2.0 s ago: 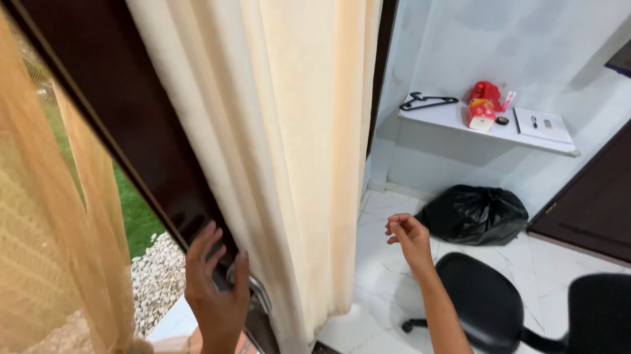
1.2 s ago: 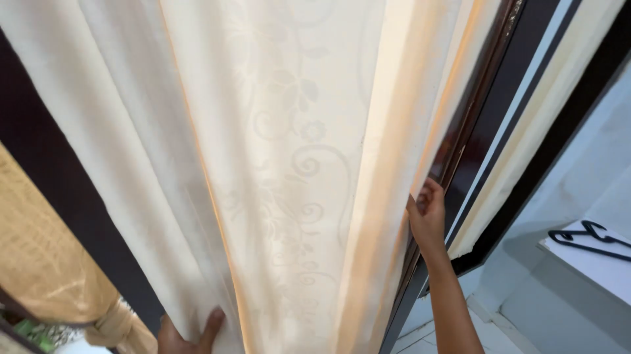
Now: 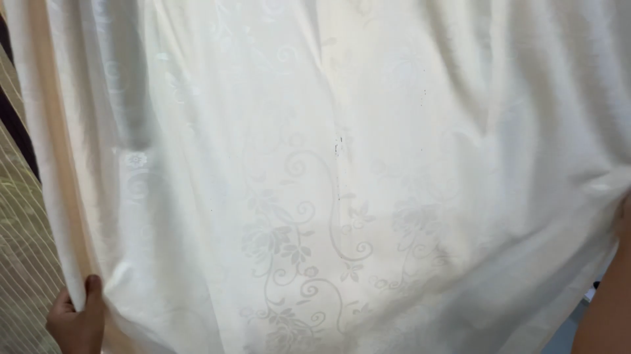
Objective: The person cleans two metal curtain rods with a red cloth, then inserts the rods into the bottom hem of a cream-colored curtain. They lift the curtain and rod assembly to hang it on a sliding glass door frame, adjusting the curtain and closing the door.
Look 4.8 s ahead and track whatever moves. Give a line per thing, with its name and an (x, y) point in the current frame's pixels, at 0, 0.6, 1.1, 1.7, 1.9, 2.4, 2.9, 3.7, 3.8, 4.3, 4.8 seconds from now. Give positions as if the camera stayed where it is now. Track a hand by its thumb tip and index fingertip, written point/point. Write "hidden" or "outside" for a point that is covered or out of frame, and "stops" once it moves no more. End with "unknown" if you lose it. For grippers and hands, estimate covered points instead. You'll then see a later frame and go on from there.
cream floral curtain: (325, 167) (316, 174) (307, 197) (304, 232) (297, 256) (288, 325) (297, 345) outside outside outside outside
left hand: (99, 281)/(96, 286) (89, 297)/(82, 299) (62, 347)/outside outside outside outside outside outside outside outside outside

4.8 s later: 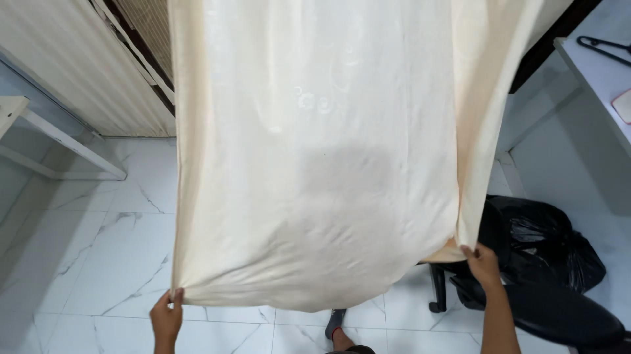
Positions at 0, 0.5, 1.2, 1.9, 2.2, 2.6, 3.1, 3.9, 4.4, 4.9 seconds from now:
cream floral curtain: (335, 143) (339, 153) (341, 183) (364, 177) (352, 183) (353, 193) (335, 213) (340, 213) outside outside
left hand: (178, 288)/(175, 292) (178, 300)/(170, 301) (107, 318)/(105, 326) (191, 326)/(184, 323) (177, 320)/(180, 319) (206, 329)/(199, 311) (123, 317)/(119, 325) (135, 321)/(130, 319) (197, 266)/(196, 261) (251, 223)/(253, 222)
right hand: (474, 246)/(477, 246) (446, 265)/(456, 258) (541, 319)/(544, 320) outside/(464, 341) outside/(455, 342) (433, 348)/(442, 338) outside (511, 339)/(507, 348) (440, 271)/(439, 269) (366, 228)/(363, 229)

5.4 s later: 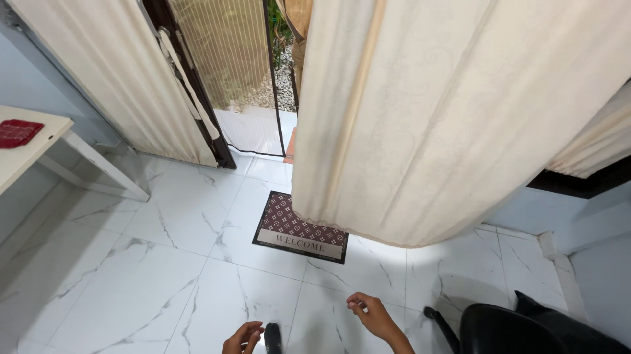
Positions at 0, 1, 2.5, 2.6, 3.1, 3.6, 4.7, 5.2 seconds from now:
red checked cloth: (18, 133) (18, 133) (18, 133) (24, 140) (41, 142) (31, 177) (37, 186) (25, 197)
metal curtain rod: hidden hidden outside outside outside (22, 208) (179, 188) (175, 192)
left hand: (257, 329)/(260, 323) (285, 222)/(290, 221) outside outside outside outside (74, 212)/(84, 214) (63, 211)/(72, 205)
right hand: (350, 307)/(349, 308) (349, 237)/(346, 239) (43, 161)/(46, 155) (39, 163)/(41, 150) (59, 158)/(59, 143) (62, 180)/(75, 182) (73, 200)/(89, 197) (67, 207)/(77, 204)

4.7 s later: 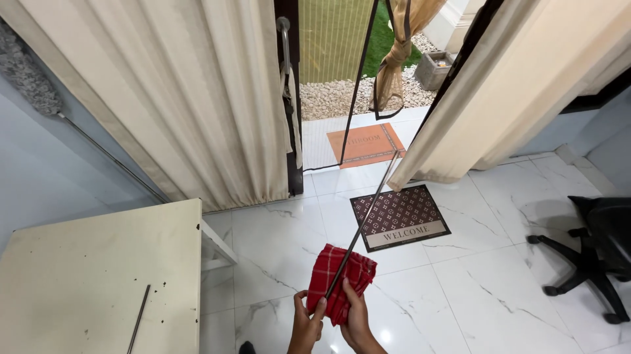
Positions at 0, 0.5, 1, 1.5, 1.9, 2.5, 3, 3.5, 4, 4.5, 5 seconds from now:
red checked cloth: (340, 280) (336, 297) (372, 248) (391, 251) (340, 290) (377, 240) (409, 221) (418, 227) (408, 239) (416, 240) (441, 231)
metal curtain rod: (361, 229) (370, 233) (369, 247) (378, 259) (365, 234) (376, 232) (380, 244) (379, 255) (377, 258) (374, 266) (360, 283)
left hand: (324, 297)/(315, 296) (326, 300)/(302, 293) (318, 319)/(302, 311) (321, 327)/(305, 316) (324, 312)/(307, 301) (320, 314)/(295, 299) (317, 317)/(293, 301) (312, 321)/(289, 305) (308, 321)/(286, 303) (301, 328)/(279, 308) (280, 342)/(268, 325)
right hand: (349, 281)/(342, 273) (345, 291)/(334, 285) (384, 240)/(371, 233) (401, 252)/(396, 240) (349, 289)/(343, 280) (385, 244)/(377, 232) (413, 226)/(400, 214) (424, 230)/(411, 215) (414, 240)/(402, 228) (425, 243)/(412, 228) (447, 230)/(436, 220)

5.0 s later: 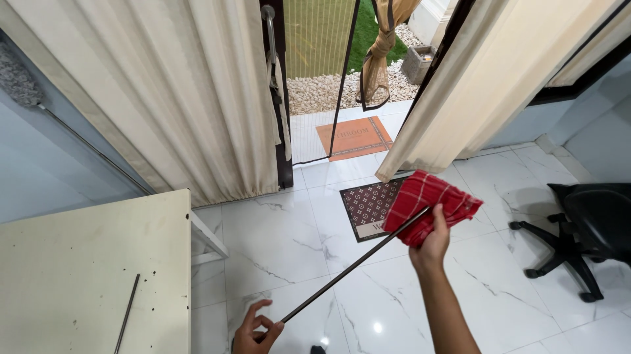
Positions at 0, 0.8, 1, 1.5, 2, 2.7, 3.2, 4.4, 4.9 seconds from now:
red checked cloth: (430, 206) (414, 233) (445, 222) (466, 191) (316, 280) (302, 297) (309, 284) (454, 156) (454, 183)
metal curtain rod: (355, 265) (333, 283) (350, 282) (374, 271) (347, 238) (341, 221) (346, 222) hidden hidden
left hand: (280, 321)/(268, 306) (265, 320)/(258, 322) (271, 322)/(267, 332) (297, 330)/(301, 339) (304, 306)/(315, 309) (268, 290)/(309, 282) (300, 303)/(318, 308) unknown
right hand: (436, 206)/(425, 198) (418, 223)/(418, 234) (434, 219)/(431, 218) (460, 193)/(455, 194) (325, 298)/(321, 267) (309, 304)/(307, 281) (313, 295)/(313, 274) (458, 161)/(451, 162) (455, 182)/(450, 177)

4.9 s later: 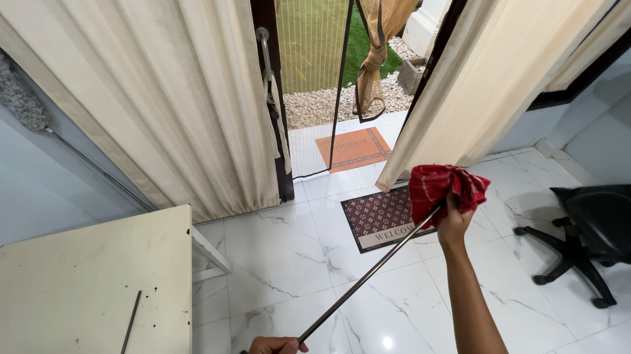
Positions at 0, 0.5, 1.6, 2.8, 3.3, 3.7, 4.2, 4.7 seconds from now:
red checked cloth: (446, 192) (440, 191) (338, 300) (460, 247) (453, 242) (450, 243) (447, 238) (436, 216)
metal curtain rod: hidden (369, 270) (256, 235) (385, 299) (383, 295) (383, 293) (382, 289) (379, 280)
right hand: (446, 190)/(442, 186) (448, 191)/(444, 187) (346, 291)/(337, 291) (469, 220)/(453, 234) (461, 216)/(446, 227) (463, 219)/(444, 233) (460, 216)/(440, 225) (452, 205)/(436, 201)

